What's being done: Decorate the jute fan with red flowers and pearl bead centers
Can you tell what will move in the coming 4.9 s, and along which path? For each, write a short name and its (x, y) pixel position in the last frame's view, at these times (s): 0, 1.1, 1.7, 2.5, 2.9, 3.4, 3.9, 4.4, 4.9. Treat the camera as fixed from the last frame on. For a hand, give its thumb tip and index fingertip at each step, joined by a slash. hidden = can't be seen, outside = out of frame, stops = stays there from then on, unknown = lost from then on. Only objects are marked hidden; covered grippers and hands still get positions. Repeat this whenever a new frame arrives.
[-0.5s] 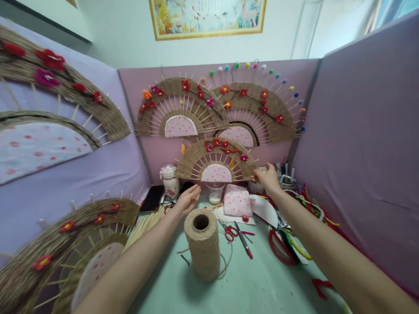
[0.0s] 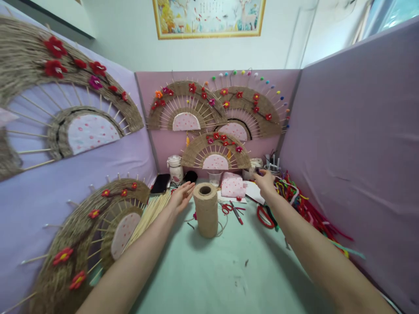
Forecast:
jute twine spool: (206, 210) (181, 192) (180, 166) (184, 156) (189, 155) (188, 156) (194, 165) (192, 169) (193, 169)
magenta pipe-cleaner flower: hidden hidden (204, 216) (204, 216) (206, 218) (210, 220) (236, 206) (258, 193) (258, 193)
left hand: (191, 185)/(190, 181) (202, 211)/(188, 197) (196, 185)/(189, 172) (198, 175)/(190, 163) (204, 171)/(193, 162) (202, 173)/(190, 163) (203, 180)/(191, 172) (202, 182)/(190, 176) (202, 183)/(190, 176)
right hand: (255, 168)/(258, 167) (216, 220)/(217, 215) (201, 164)/(202, 162) (203, 198)/(204, 194) (201, 218)/(202, 215) (211, 220)/(209, 219) (254, 186)/(260, 174) (205, 200)/(204, 196) (205, 199)/(205, 193)

